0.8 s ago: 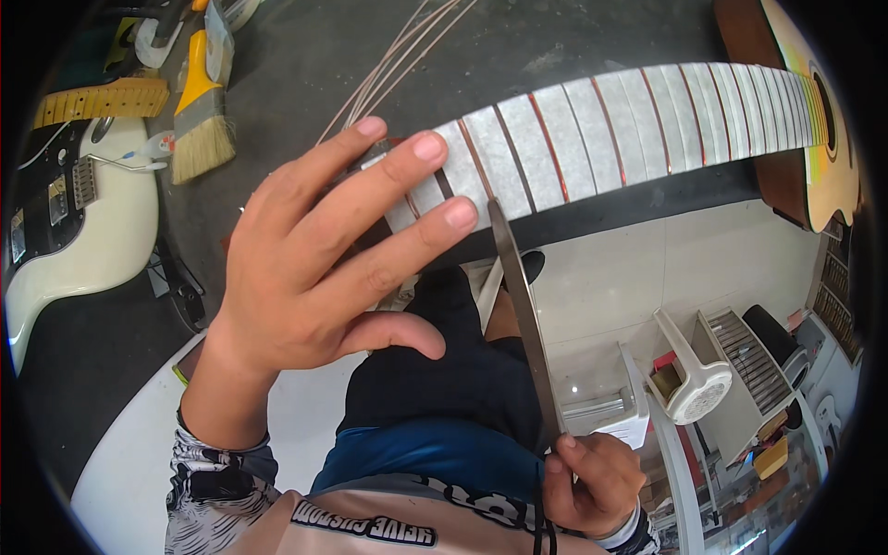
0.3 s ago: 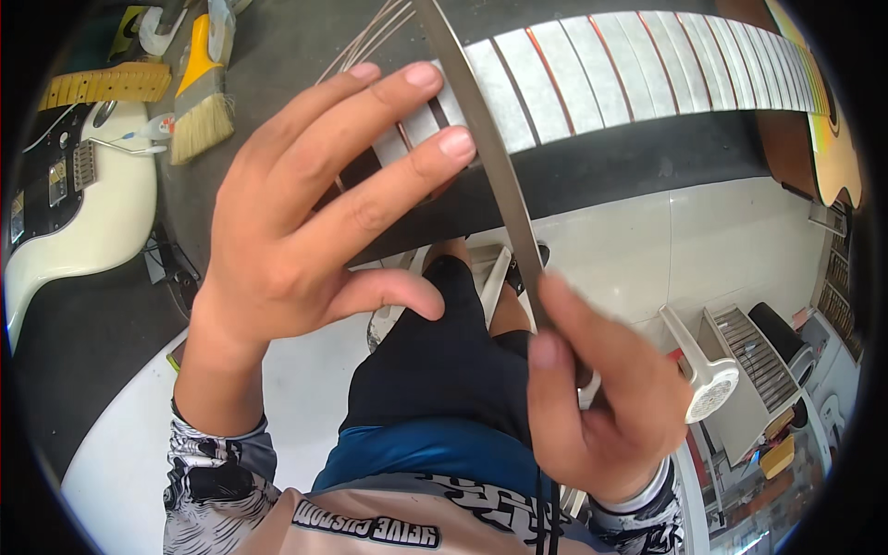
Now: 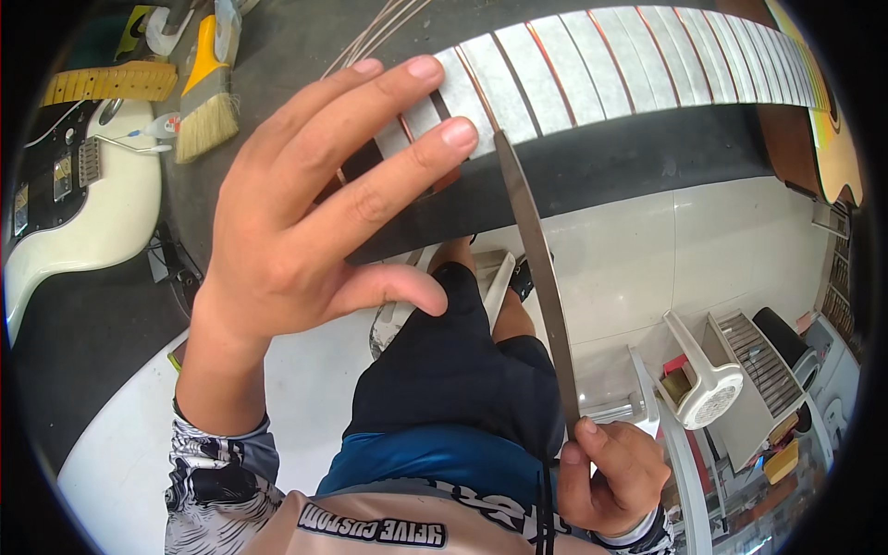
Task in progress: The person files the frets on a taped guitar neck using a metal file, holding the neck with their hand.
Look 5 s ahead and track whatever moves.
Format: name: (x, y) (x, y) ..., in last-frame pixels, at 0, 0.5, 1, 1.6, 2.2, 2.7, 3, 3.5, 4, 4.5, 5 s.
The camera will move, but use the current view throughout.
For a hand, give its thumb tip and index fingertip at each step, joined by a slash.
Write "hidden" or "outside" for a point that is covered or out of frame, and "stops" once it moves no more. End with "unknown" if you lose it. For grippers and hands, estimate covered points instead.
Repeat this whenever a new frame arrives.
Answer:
long flat metal file: (545, 284) (496, 163) (510, 185) (562, 226) (547, 266) (548, 291) (520, 213) (512, 179) (473, 93) (569, 286) (543, 251)
right hand: (575, 438)/(576, 415) (551, 313)/(540, 252) (559, 343)/(555, 283) (580, 403)/(590, 371) (575, 440)/(579, 414) (576, 442)/(581, 418) (566, 398)/(570, 358) (561, 363)/(561, 314) (517, 238)/(499, 160) (576, 438)/(583, 413) (560, 417)/(568, 387)

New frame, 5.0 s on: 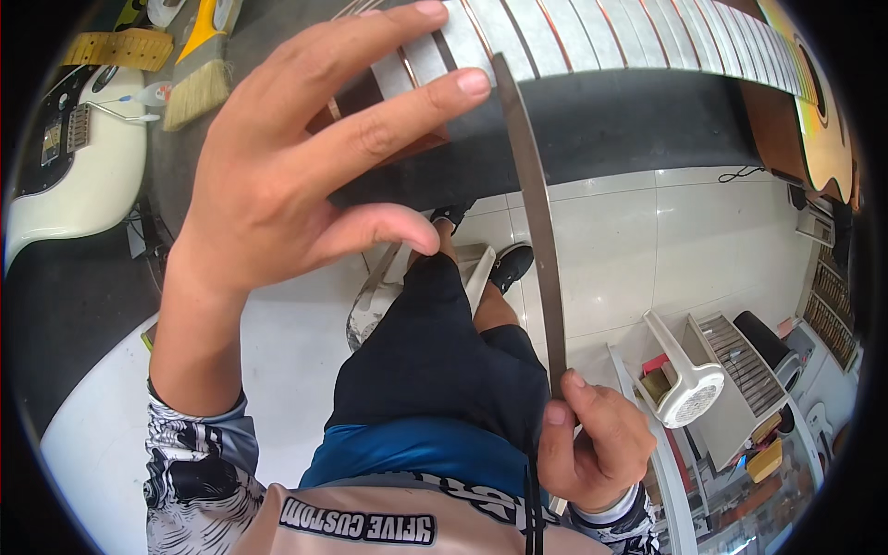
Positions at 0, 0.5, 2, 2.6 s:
long flat metal file: (540, 222) (540, 171) (559, 221) (552, 251)
left hand: (390, 231)/(430, 86) (439, 262)/(473, 94) (443, 275)/(472, 100) (433, 277)/(460, 99)
right hand: (555, 399)/(568, 362) (567, 371)/(579, 320) (569, 401)/(578, 354) (567, 409)/(573, 374)

